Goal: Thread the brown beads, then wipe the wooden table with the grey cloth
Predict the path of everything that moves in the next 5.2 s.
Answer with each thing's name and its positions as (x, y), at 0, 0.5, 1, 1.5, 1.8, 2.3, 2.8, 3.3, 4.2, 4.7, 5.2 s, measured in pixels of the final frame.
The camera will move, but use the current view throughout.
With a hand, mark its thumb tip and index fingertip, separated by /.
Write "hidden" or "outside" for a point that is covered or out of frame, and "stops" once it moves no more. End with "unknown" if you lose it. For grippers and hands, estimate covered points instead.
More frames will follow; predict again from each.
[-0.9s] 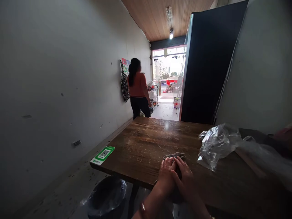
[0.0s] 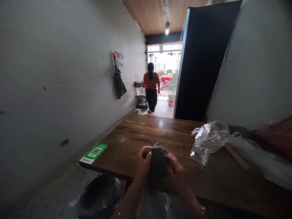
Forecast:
grey cloth: (158, 161) (173, 158) (176, 162) (174, 163) (175, 164) (175, 163) (179, 166) (189, 146) (162, 158) (172, 171) hidden
left hand: (151, 151)/(152, 150) (163, 148)/(164, 147) (166, 164)/(169, 161) (166, 166)/(168, 164) (165, 167)/(167, 164) (166, 166)/(168, 163) (166, 162)/(167, 161) (159, 158)/(161, 156) (158, 158)/(158, 152) stops
right hand: (168, 166)/(167, 155) (166, 171)/(163, 164) (174, 164)/(171, 162) (174, 164)/(170, 164) (173, 165)/(169, 164) (173, 165)/(170, 165) (182, 160)/(177, 161) (183, 148)/(181, 146) (163, 164)/(162, 153) (174, 181)/(170, 169) unknown

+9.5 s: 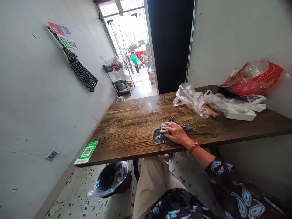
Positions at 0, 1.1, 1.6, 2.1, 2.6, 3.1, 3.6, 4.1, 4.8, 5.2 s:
grey cloth: (162, 134) (155, 130) (152, 117) (153, 116) (152, 116) (148, 118) (147, 116) (157, 112) (154, 112) (147, 119)
right hand: (164, 135)/(162, 129) (157, 125)/(156, 125) (154, 117)/(153, 118) (155, 112)/(154, 114) (154, 112)/(151, 113) (153, 119)/(150, 113) (157, 113)/(155, 113) (168, 105)/(166, 101) (166, 104)/(164, 105) (156, 114)/(155, 117)

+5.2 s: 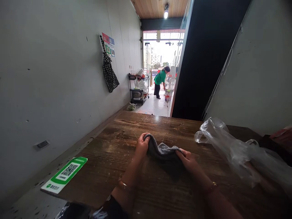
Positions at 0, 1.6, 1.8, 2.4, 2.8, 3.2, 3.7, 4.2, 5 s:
grey cloth: (162, 151) (177, 145) (175, 146) (174, 144) (174, 146) (174, 147) (171, 137) (171, 143) (172, 144)
left hand: (151, 135)/(149, 135) (153, 136)/(152, 134) (151, 134)/(148, 132) (153, 135)/(152, 136) (151, 135)/(152, 134) (147, 133)/(148, 132) (150, 138)/(153, 136) (150, 142)/(152, 140) (148, 138)/(148, 138)

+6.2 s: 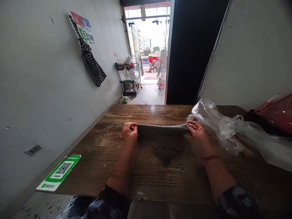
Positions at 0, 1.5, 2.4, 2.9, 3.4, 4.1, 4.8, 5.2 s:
grey cloth: (162, 131) (156, 136) stops
grey cloth: (165, 154) (165, 154) (164, 184) (171, 179) (174, 170) (175, 168) (177, 170) (176, 171)
translucent plastic bag: (255, 135) (255, 135) (255, 135) (255, 135) (255, 135) (246, 129) (217, 134) (226, 130)
folded wooden fan: (240, 146) (240, 146) (240, 146) (240, 146) (246, 139) (232, 151) stops
flat white box: (278, 159) (278, 159) (278, 159) (278, 159) (278, 159) (283, 147) (233, 146) (261, 143)
left hand: (136, 125)/(137, 125) (132, 138)/(133, 137) (161, 188)/(158, 165) (154, 177)/(155, 167) (164, 161)/(162, 156) (165, 162)/(162, 156) (168, 164)/(164, 158) (165, 165)/(164, 161)
right hand: (186, 125)/(185, 122) (182, 143)/(178, 140) (175, 171)/(170, 163) (186, 168)/(183, 156) (242, 148)/(240, 137) (272, 145)/(291, 136) (225, 159)/(224, 143) (244, 149)/(245, 138)

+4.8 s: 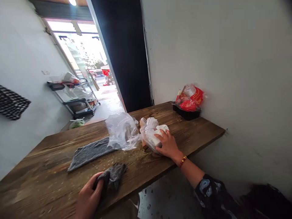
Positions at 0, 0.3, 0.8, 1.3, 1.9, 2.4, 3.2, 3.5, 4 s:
grey cloth: (112, 178) (111, 180) (111, 185) (108, 185) (110, 184) (111, 184) (95, 196) (97, 195) (100, 190)
clear plastic bag: (123, 131) (123, 131) (123, 131) (126, 130) (152, 123) (150, 119) (148, 126) stops
translucent plastic bag: (150, 131) (157, 126) (147, 131) (151, 140) stops
flat white box: (157, 136) (172, 126) (174, 129) (174, 129) hidden hidden hidden hidden hidden
left hand: (105, 178)/(106, 174) (102, 181)/(106, 177) (103, 186)/(107, 181) (102, 187)/(107, 183) (101, 189)/(106, 184) (101, 190)/(106, 184) (80, 196)/(86, 186) (82, 192)/(87, 184) (90, 185)/(92, 179)
right hand: (157, 148)/(155, 136) (169, 135)/(169, 127) (148, 125)/(145, 119) (107, 156)/(98, 150) (147, 139)/(148, 138) (151, 133)/(151, 132) (86, 179)/(89, 183) (86, 184)/(88, 189) (90, 171)/(92, 175)

